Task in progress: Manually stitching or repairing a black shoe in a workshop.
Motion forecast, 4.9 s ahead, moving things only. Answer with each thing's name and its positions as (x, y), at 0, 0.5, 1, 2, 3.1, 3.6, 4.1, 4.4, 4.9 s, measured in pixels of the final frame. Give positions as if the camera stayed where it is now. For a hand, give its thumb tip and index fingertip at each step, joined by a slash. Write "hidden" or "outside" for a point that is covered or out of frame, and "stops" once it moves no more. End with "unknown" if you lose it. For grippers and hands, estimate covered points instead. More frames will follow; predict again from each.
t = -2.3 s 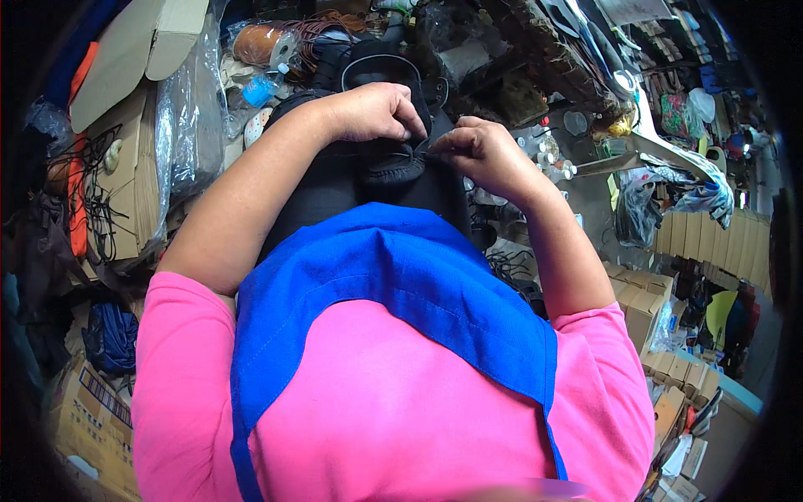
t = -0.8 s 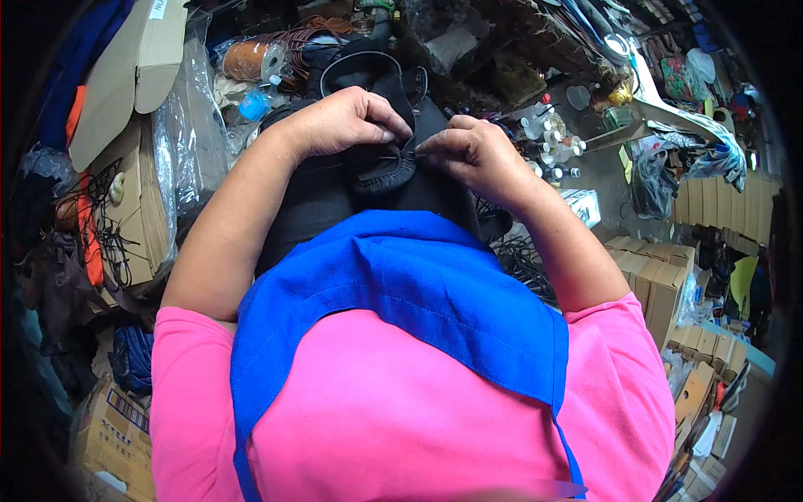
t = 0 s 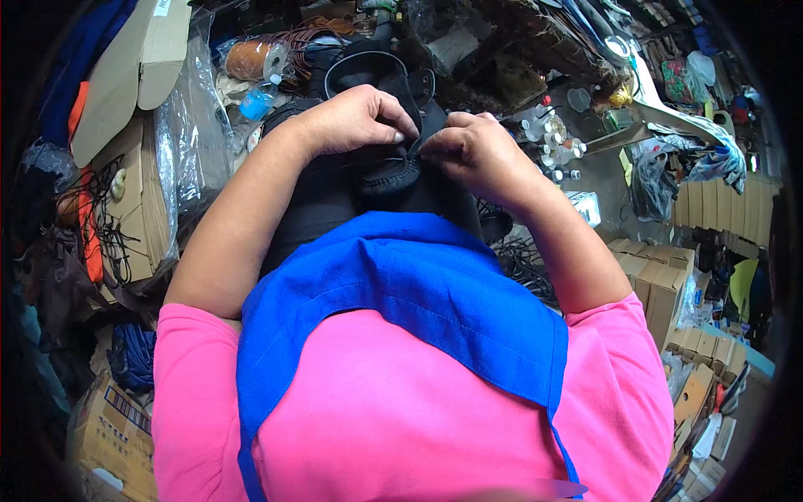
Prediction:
black leather shoe: (380, 127) (380, 124) (379, 127) (385, 118) stops
black stitching thread: (404, 158) (410, 157) (403, 158) (411, 153) (409, 151) (409, 149) (419, 147) (421, 143) (412, 144)
metal sewing needle: hidden hidden hidden (403, 150) hidden (424, 141) hidden hidden hidden
left hand: (397, 144)/(412, 140) (392, 153)/(414, 137) (341, 123)/(373, 103) (371, 158)/(386, 151) (391, 160)/(385, 147) (371, 151)/(372, 148) (387, 151)/(388, 146) (390, 151)/(387, 148) (376, 156)/(383, 153)
right hand: (438, 160)/(427, 151) (438, 152)/(425, 147) (432, 162)/(426, 153) (444, 149)/(424, 144) (421, 153)/(413, 137) (438, 143)/(441, 141) (460, 150)/(464, 148) (464, 106)/(468, 95) (439, 149)/(430, 143)

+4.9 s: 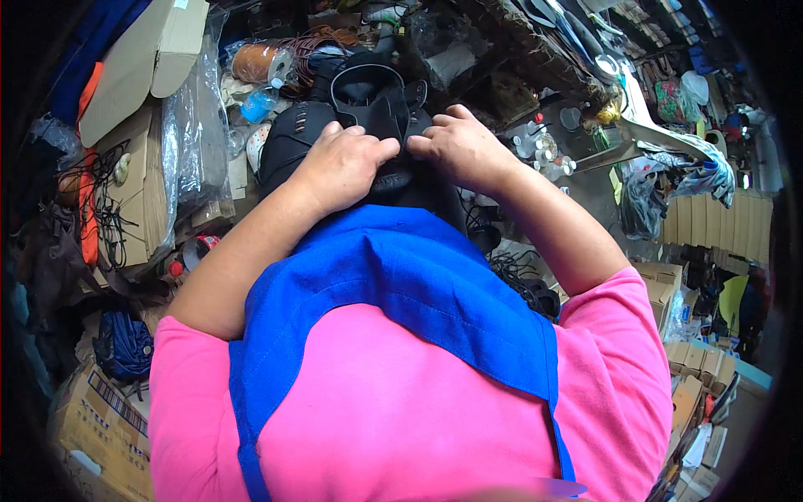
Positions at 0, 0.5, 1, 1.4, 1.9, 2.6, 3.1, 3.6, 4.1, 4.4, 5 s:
metal sewing needle: hidden (475, 113) (453, 125) (436, 135) (416, 148) (407, 153) hidden hidden hidden hidden hidden
left hand: (373, 161)/(380, 158) (302, 152)/(303, 146) (233, 174)/(228, 167) (202, 148)/(199, 126) (396, 148)/(398, 132) (386, 156)/(408, 149) (382, 159)/(397, 142) (338, 195)/(340, 175) (331, 80)/(330, 123) (299, 81)/(286, 123) (319, 82)/(300, 90)
right hand: (433, 158)/(425, 152) (487, 112)/(482, 113) (497, 175)/(510, 173) (532, 188)/(532, 181) (436, 146)/(427, 137) (433, 162)/(419, 156) (422, 160)/(416, 157) (469, 152)/(466, 163) (470, 174)/(477, 180) (490, 186)/(502, 197) (450, 128)/(451, 95)

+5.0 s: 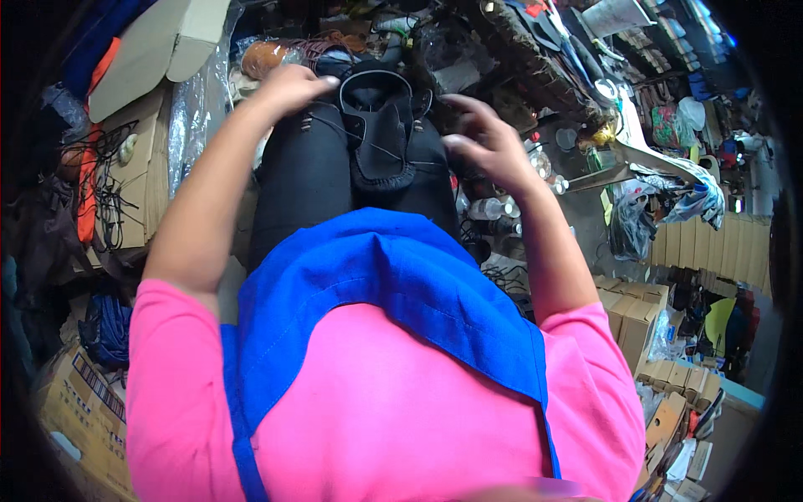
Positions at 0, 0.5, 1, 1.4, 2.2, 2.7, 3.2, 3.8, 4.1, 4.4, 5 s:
black stitching thread: (404, 159) (394, 152) (419, 177) (410, 172) stops
left hand: (332, 84)/(311, 90) (387, 113)/(382, 88) (412, 158)/(413, 138) (402, 151)/(412, 147) stops
right hand: (455, 141)/(458, 109) (413, 153)/(434, 140) (438, 194)/(458, 196) (444, 179)/(435, 166) (441, 179)/(432, 168) (443, 177)/(434, 164) (438, 184)/(429, 171) (440, 183)/(431, 169) (432, 177)/(428, 166) stops

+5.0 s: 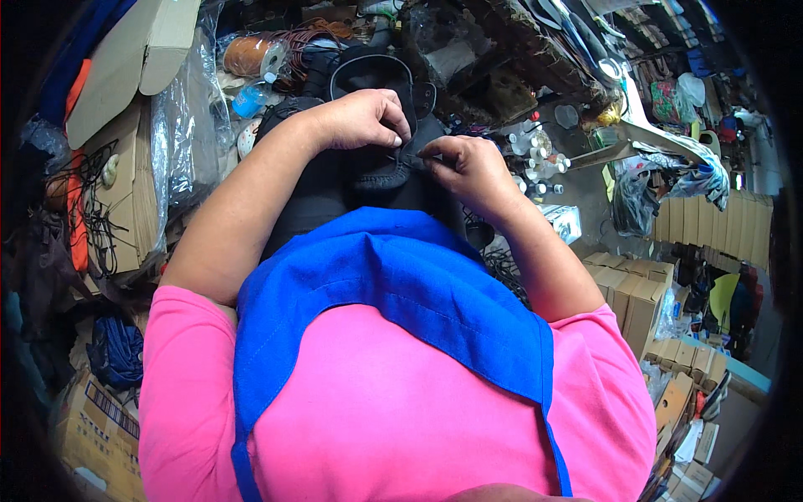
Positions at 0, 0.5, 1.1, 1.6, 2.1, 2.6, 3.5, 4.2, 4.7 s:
metal sewing needle: hidden hidden hidden hidden (369, 161) (391, 155) (387, 157) hidden hidden
left hand: (396, 147)/(402, 141) (397, 148)/(404, 142) (397, 149)/(407, 141) (389, 153)/(405, 141) (338, 162)/(361, 149) (360, 159)/(375, 152) (362, 160)/(374, 158) (358, 160)/(369, 152) (371, 159)/(370, 146)
right hand: (432, 164)/(427, 154) (431, 165)/(427, 155) (427, 164)/(417, 150) (423, 161)/(414, 154) (426, 183)/(407, 161) (435, 165)/(411, 154) (439, 165)/(410, 154) (423, 167)/(408, 152) (416, 164)/(402, 147)

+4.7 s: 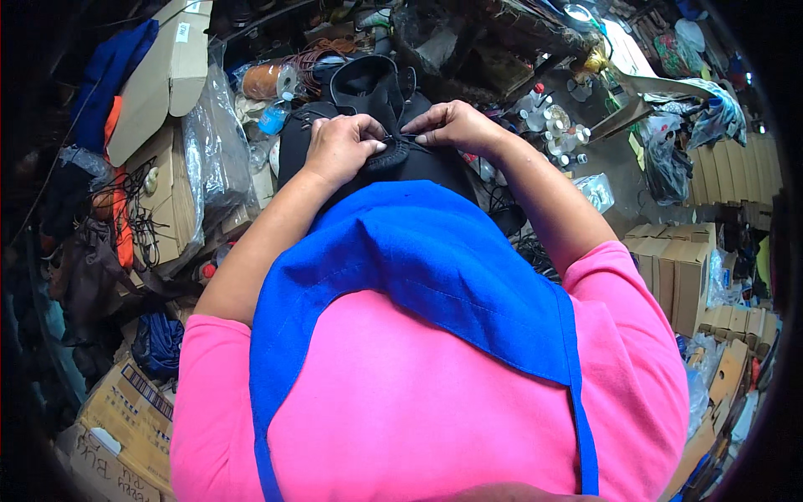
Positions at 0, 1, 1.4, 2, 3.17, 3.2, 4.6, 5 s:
left hand: (378, 146)/(375, 135) (375, 142)/(373, 136) (384, 139)/(381, 132) (292, 161)/(300, 153) (340, 135)/(345, 110) (354, 132)/(359, 106) (385, 131)/(393, 119) (353, 166)/(354, 135)
right hand: (419, 143)/(404, 131) (438, 145)/(438, 133) (443, 95)/(443, 84) (480, 127)/(478, 120) (466, 124)/(458, 112) (455, 122)/(447, 111) (415, 133)/(411, 133) (438, 122)/(442, 127)

